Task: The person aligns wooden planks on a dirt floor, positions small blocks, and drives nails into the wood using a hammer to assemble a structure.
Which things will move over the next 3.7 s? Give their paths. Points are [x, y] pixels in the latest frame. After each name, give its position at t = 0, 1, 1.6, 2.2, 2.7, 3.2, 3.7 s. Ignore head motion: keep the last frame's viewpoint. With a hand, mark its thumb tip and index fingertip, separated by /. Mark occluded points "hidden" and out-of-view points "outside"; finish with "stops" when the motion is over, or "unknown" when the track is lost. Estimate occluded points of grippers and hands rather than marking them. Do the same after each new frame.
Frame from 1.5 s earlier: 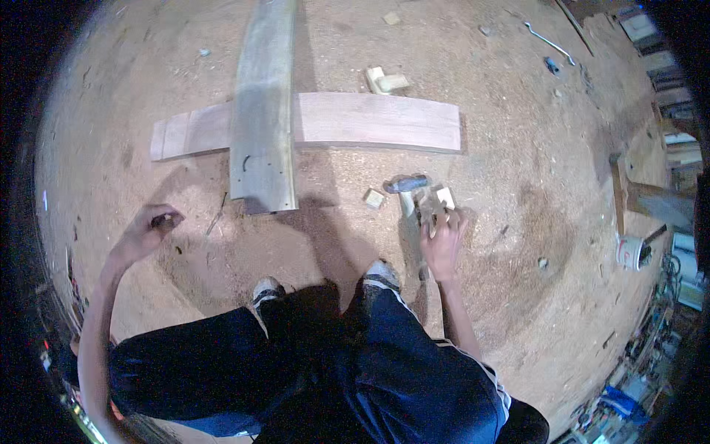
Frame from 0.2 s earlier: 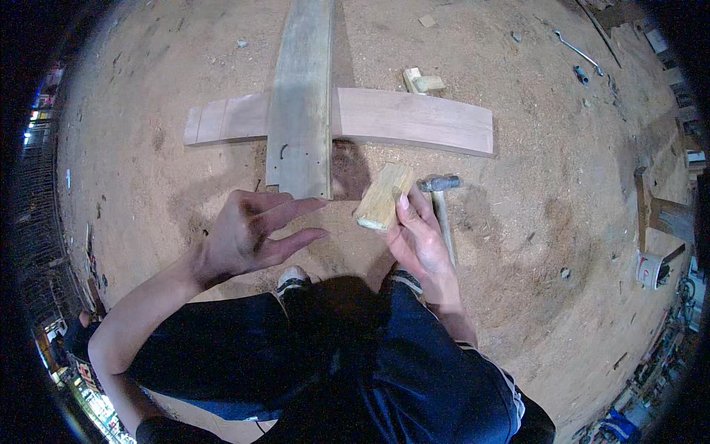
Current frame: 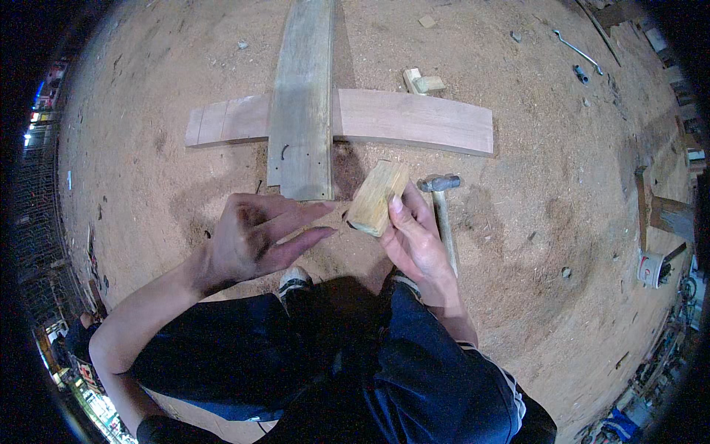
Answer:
small wooden block: [377, 198] [350, 212] [343, 224] [345, 218] [332, 241] [370, 239] [359, 211]
left hand: [314, 238]/[324, 222] [308, 216]/[309, 196] [330, 235]/[319, 236] [333, 236]/[315, 231] [321, 254]/[305, 238] [303, 216]/[314, 161] [296, 194]/[314, 148]
right hand: [391, 198]/[379, 166] [360, 230]/[361, 209] [355, 223]/[358, 187] [355, 216]/[354, 183] [333, 252]/[339, 208] [362, 252]/[365, 243] [361, 223]/[367, 207]

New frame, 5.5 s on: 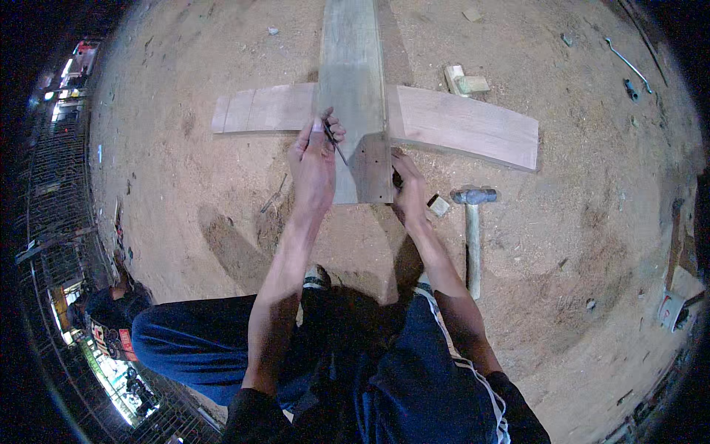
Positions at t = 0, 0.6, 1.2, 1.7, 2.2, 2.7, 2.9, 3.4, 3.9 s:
long grey wooden plank: [353, 83] [349, 85] [345, 83] [350, 82] [345, 80] [337, 70] [335, 66] [299, 21] [311, 39]
long dark nail: [335, 144] [340, 145] [345, 148] [339, 159] hidden hidden hidden [320, 81] [336, 103]
left hand: [315, 125]/[325, 112] [331, 130]/[324, 124] [346, 142]/[343, 136] [356, 145]/[356, 135] [350, 154]/[350, 135] [341, 181]/[345, 127] [321, 166]/[335, 109] [264, 106]/[292, 41] [286, 125]/[313, 64]
right hand: [381, 180]/[382, 158] [389, 184]/[386, 161] [371, 177]/[376, 151] [376, 178]/[377, 160] [371, 177]/[371, 158] [362, 171]/[363, 155] [358, 160]/[360, 145] [339, 120]/[342, 96] [346, 124]/[347, 105]

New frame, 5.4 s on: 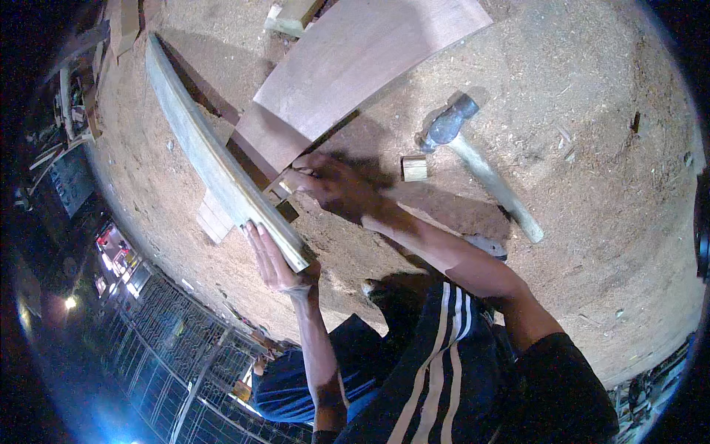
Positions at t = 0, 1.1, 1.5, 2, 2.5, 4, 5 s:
small wooden block: [287, 184] [300, 173] [305, 168] [294, 180] [289, 187] [294, 177] [292, 176]
long grey wooden plank: [204, 159] [215, 143] [217, 126] [206, 132] [197, 138] [208, 135] [202, 133]
long dark nail: [272, 186] hidden hidden [274, 202] hidden hidden [268, 186]
left hand: [292, 238]/[256, 225] [299, 233]/[284, 212] [289, 220]/[269, 196] [278, 230]/[248, 213] [266, 242]/[232, 226] [287, 228]/[251, 214] [283, 239]/[246, 213]
right hand: [301, 200]/[286, 173] [209, 114]/[233, 100] [216, 81]/[223, 67] [310, 191]/[303, 164] [313, 195]/[292, 174] [310, 192]/[304, 163] [311, 190]/[310, 181]

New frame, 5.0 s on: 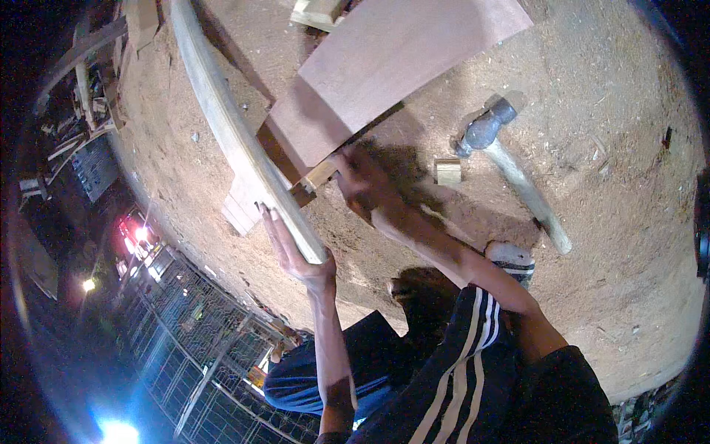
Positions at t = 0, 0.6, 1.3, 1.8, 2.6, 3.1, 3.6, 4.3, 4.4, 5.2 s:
long grey wooden plank: [227, 128] [233, 141] [229, 121] [233, 123] [238, 124] [251, 104] [231, 117] stops
ball-peen hammer: [510, 171] [510, 171] [509, 167] [490, 201] [394, 174] [432, 182] [460, 188] [476, 197] stops
long dark nail: [296, 186] hidden hidden hidden hidden [278, 264] [278, 264] [278, 264] [278, 264] [284, 213]
left hand: [309, 236]/[273, 209] [318, 228]/[281, 217] [283, 223]/[273, 224] [276, 225]/[285, 215] [283, 216]/[291, 207] [286, 207]/[298, 196] [259, 220]/[268, 202] [265, 219]/[274, 200] [264, 220]/[275, 201] [268, 203]/[273, 198]
right hand: [339, 187]/[339, 178] [487, 195]/[514, 153] [517, 186]/[527, 162] [500, 226]/[510, 201] [398, 185]/[408, 178] [446, 202]/[407, 190] [471, 203]/[451, 177] [321, 256]/[333, 209] [306, 244]/[321, 208] [312, 240]/[323, 204]

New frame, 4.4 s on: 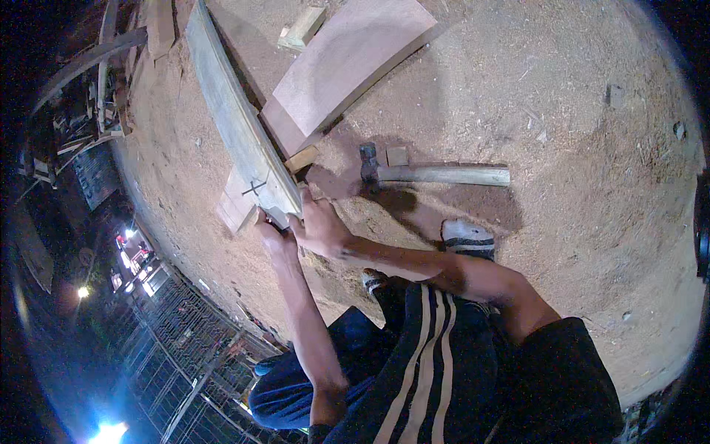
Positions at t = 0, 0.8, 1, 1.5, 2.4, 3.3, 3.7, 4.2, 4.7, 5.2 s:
long grey wooden plank: [235, 118] [234, 112] [234, 116] [228, 113] [245, 108] [236, 134] [229, 123] [233, 122] [243, 117] [234, 123]
long dark nail: [254, 189] [267, 171] [263, 174] [262, 184] [267, 189] [267, 189] [267, 189] [273, 184] [271, 187] [267, 195]
left hand: [256, 208]/[267, 193] [260, 185]/[264, 183] [258, 191]/[260, 186] [252, 198]/[261, 196] [229, 207]/[234, 191] [222, 143]/[234, 142] [221, 213]/[229, 193] [254, 205]/[254, 200] [257, 205]/[259, 208] [269, 220]/[250, 221]
right hand: [288, 222]/[304, 194] [294, 220]/[306, 192] [290, 221]/[299, 199] [285, 235]/[291, 217] [307, 227]/[311, 206] [303, 224]/[308, 200] [296, 225]/[301, 204] [292, 233]/[296, 211] [290, 222]/[300, 198] [291, 249]/[299, 215]

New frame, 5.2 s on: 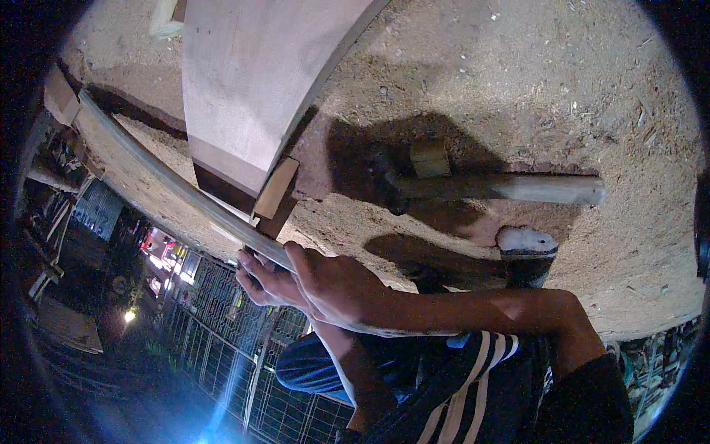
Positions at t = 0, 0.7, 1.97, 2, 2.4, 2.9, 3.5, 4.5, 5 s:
long grey wooden plank: [162, 178] [165, 174] [169, 168] [161, 177] [166, 168] [173, 177] [165, 180] [158, 178] [187, 166]
left hand: [266, 248]/[245, 253] [257, 249]/[242, 251] [266, 239]/[241, 248] [260, 245]/[236, 253] [260, 245]/[242, 249] [248, 237]/[264, 233] [258, 196]/[266, 197] [245, 217]/[262, 215] [252, 224]/[267, 223]
right hand: [304, 299]/[297, 259] [304, 290]/[299, 254] [312, 277]/[304, 238] [310, 281]/[300, 242] [308, 281]/[299, 239] [308, 252]/[314, 221] [302, 213]/[328, 189] [298, 216]/[303, 191] [309, 166]/[263, 146]

